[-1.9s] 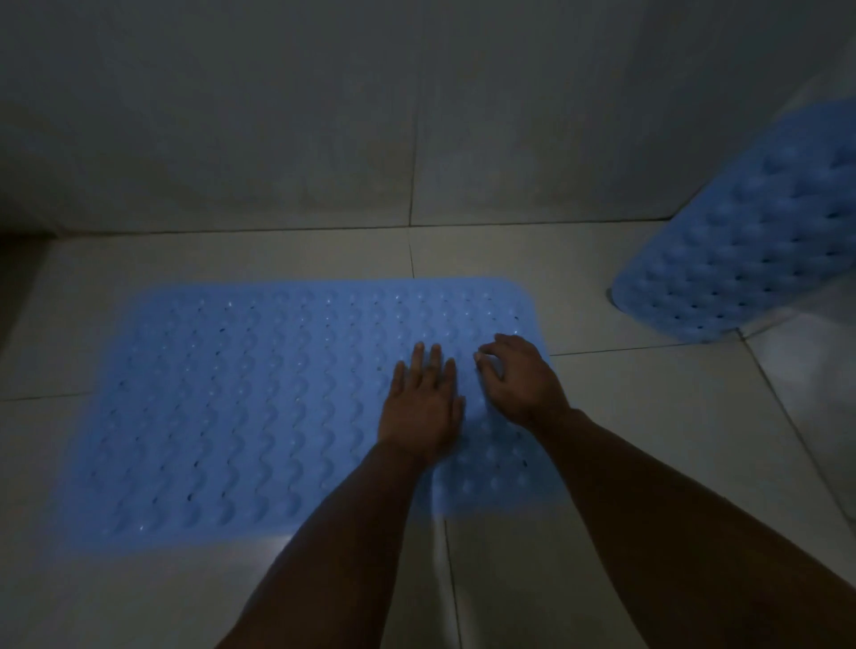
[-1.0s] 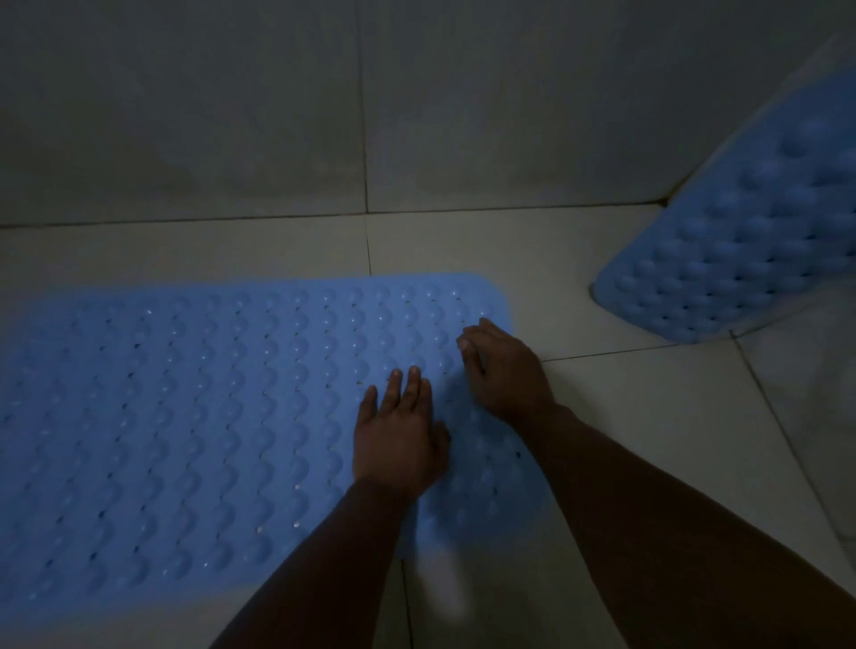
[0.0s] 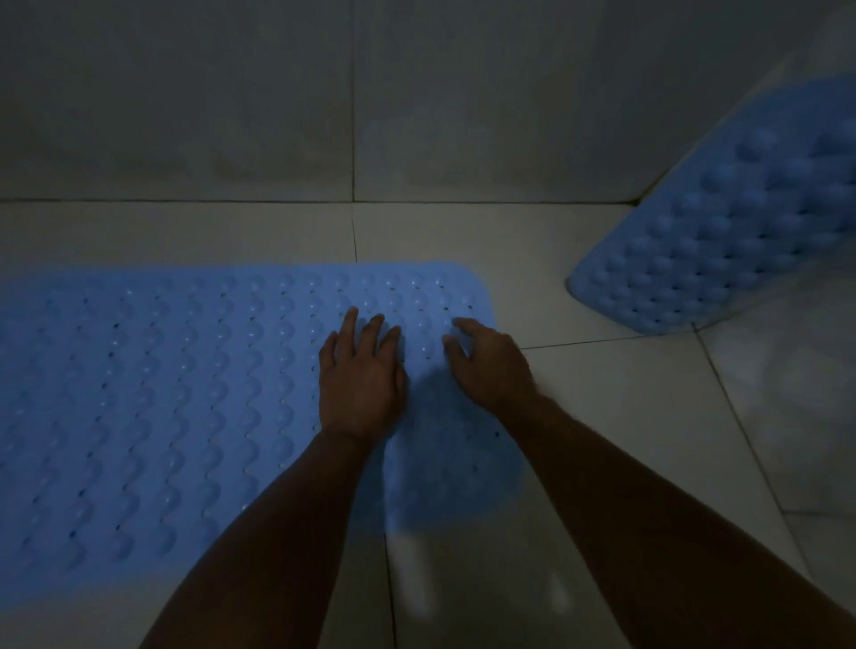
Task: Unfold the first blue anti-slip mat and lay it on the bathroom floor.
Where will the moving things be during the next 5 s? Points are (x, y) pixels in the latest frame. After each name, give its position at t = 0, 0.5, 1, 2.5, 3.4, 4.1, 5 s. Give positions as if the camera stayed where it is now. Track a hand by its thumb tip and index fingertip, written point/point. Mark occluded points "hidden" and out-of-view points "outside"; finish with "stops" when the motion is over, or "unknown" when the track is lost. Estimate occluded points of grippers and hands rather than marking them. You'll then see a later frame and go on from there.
left hand: (395, 361)/(387, 333) (405, 373)/(402, 346) (479, 451)/(457, 397) (311, 410)/(306, 383) (380, 446)/(350, 387) (198, 401)/(200, 377) (290, 439)/(260, 379)
right hand: (443, 337)/(458, 314) (425, 415)/(457, 358) (472, 342)/(470, 318) (320, 457)/(364, 390) (377, 380)/(373, 369) (226, 465)/(262, 399) (283, 354)/(287, 342)

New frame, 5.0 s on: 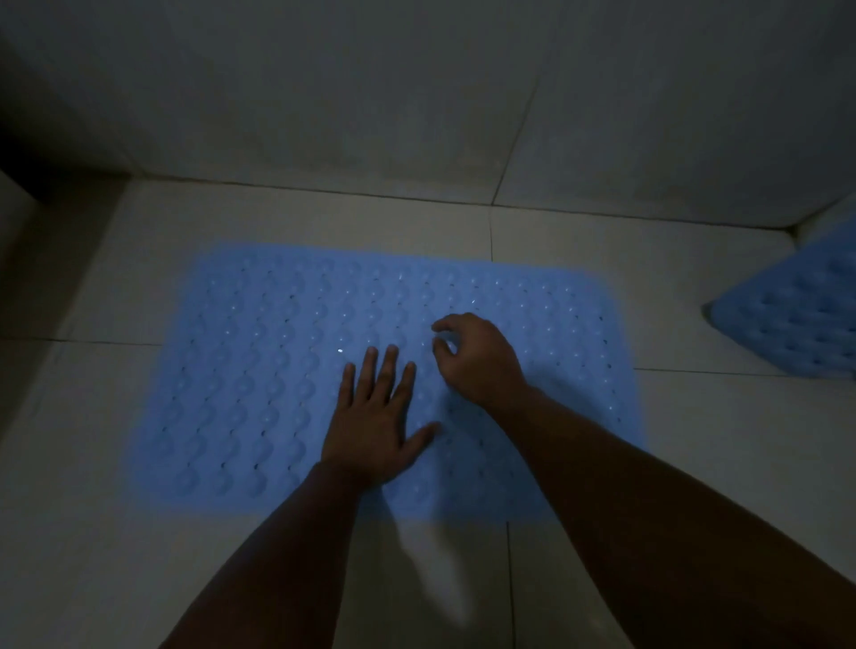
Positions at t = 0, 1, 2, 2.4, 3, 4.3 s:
left hand: (434, 419)/(408, 360) (297, 379)/(285, 348) (329, 387)/(311, 343) (366, 430)/(334, 366) (232, 377)/(232, 344) (282, 405)/(249, 350)
right hand: (437, 341)/(436, 330) (341, 372)/(363, 340) (342, 342)/(351, 314) (387, 349)/(383, 336) (260, 389)/(276, 348) (298, 363)/(297, 348)

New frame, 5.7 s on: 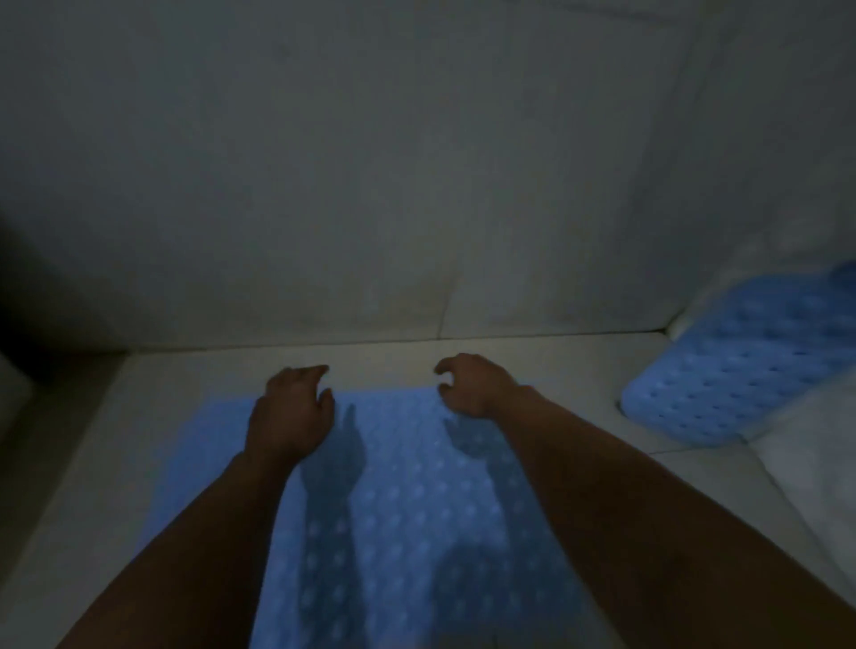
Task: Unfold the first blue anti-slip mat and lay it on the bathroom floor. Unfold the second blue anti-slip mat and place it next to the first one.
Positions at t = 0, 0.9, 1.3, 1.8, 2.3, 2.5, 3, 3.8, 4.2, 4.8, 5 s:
blue anti-slip bath mat: (742, 355) (754, 357) (652, 331) (575, 357) (566, 378) (548, 359) (474, 365) (425, 488) (372, 567) outside outside
left hand: (327, 393)/(319, 370) (737, 355)/(727, 281) (619, 292)/(611, 273) (546, 286)/(513, 262) (505, 274)/(498, 273) (473, 266)/(477, 274) (384, 263)/(380, 270) (219, 455)/(228, 419) outside/(180, 609) outside outside
right hand: (441, 388)/(438, 370) (760, 284)/(764, 287) (675, 208)/(676, 204) (537, 210)/(557, 229) (530, 248)/(538, 242) (569, 271)/(571, 240) (582, 349)/(571, 339) (586, 520)/(565, 465) (571, 630)/(556, 557) outside outside

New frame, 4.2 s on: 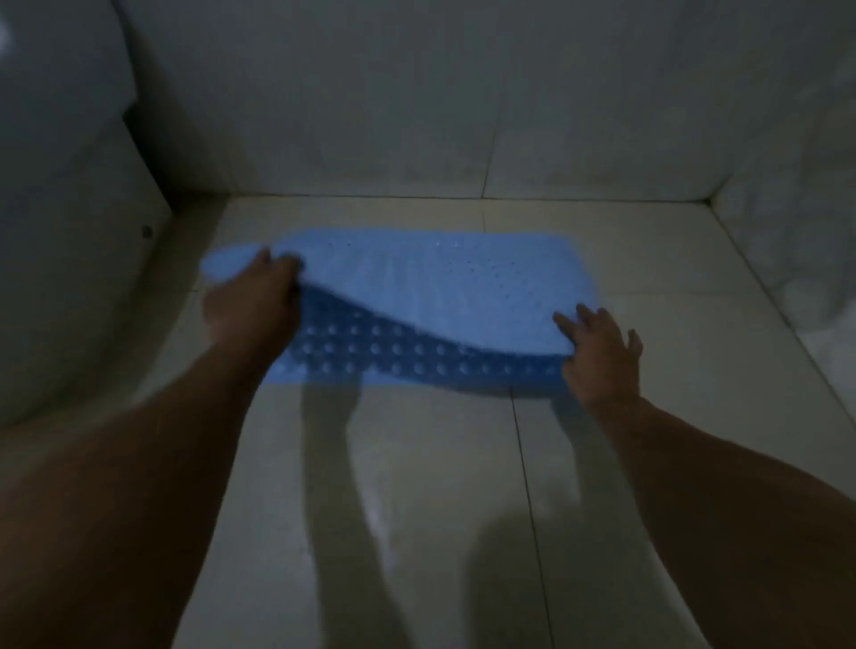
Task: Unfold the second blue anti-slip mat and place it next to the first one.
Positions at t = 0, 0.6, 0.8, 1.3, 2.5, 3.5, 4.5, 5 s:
blue anti-slip bath mat: (421, 292) (415, 440) (415, 441) (423, 498) (418, 514) stops
left hand: (296, 279)/(302, 266) (324, 458)/(302, 431) (359, 451)/(321, 400) (350, 488)/(317, 467) (355, 487)/(316, 432) (289, 428)/(280, 392) (231, 416)/(234, 395) (363, 421)/(364, 391)
right hand: (567, 362)/(562, 314) (474, 473)/(507, 435) (430, 440)/(477, 399) (446, 499)/(490, 466) (428, 489)/(470, 434) (381, 391)/(385, 380) (260, 449)/(303, 393) (393, 365)/(389, 354)

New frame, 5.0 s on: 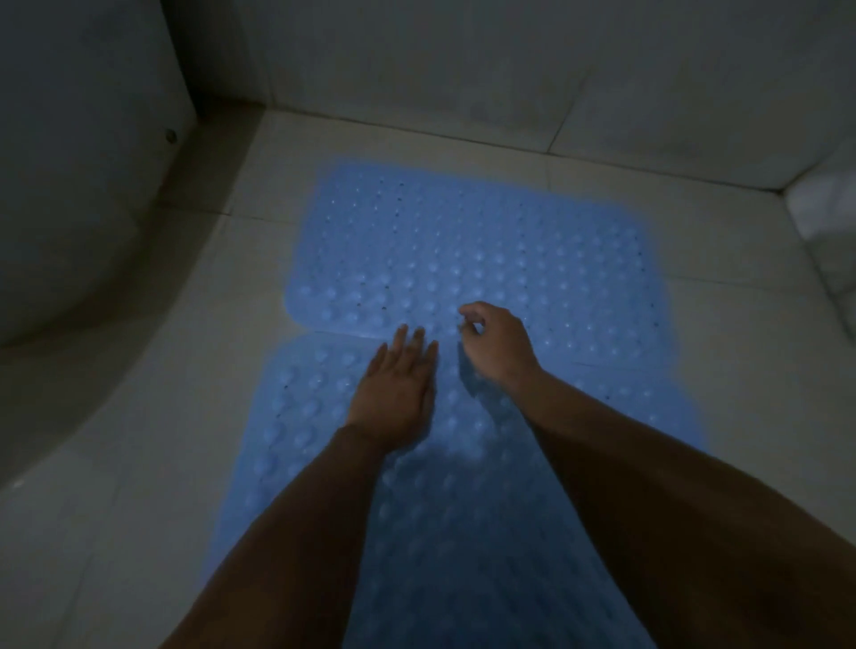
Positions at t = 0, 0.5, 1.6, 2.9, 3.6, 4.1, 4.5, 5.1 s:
left hand: (430, 385)/(426, 353) (462, 406)/(452, 370) (461, 373)/(448, 351) (550, 386)/(538, 356) (615, 402)/(593, 367) (668, 435)/(639, 389) (657, 396)/(640, 368) (612, 412)/(602, 385)
right hand: (465, 328)/(458, 315) (500, 360)/(495, 346) (502, 343)/(499, 351) (558, 419)/(584, 382) (663, 349)/(664, 375) (703, 379)/(691, 389) (677, 414)/(662, 396) (632, 445)/(664, 399)

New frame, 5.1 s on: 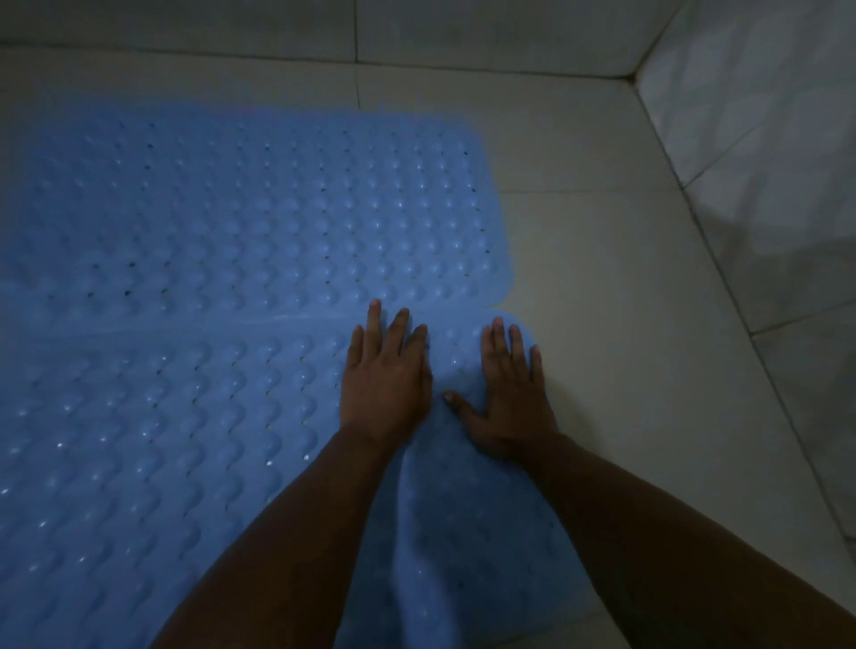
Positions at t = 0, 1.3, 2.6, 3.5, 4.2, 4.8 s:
left hand: (418, 363)/(414, 332) (446, 422)/(415, 368) (231, 388)/(235, 358) (329, 427)/(293, 369) (128, 404)/(142, 373) (91, 407)/(98, 369)
right hand: (448, 395)/(489, 333) (452, 333)/(454, 322) (258, 461)/(313, 381) (318, 318)/(319, 312) (194, 416)/(218, 361) (115, 477)/(211, 378)

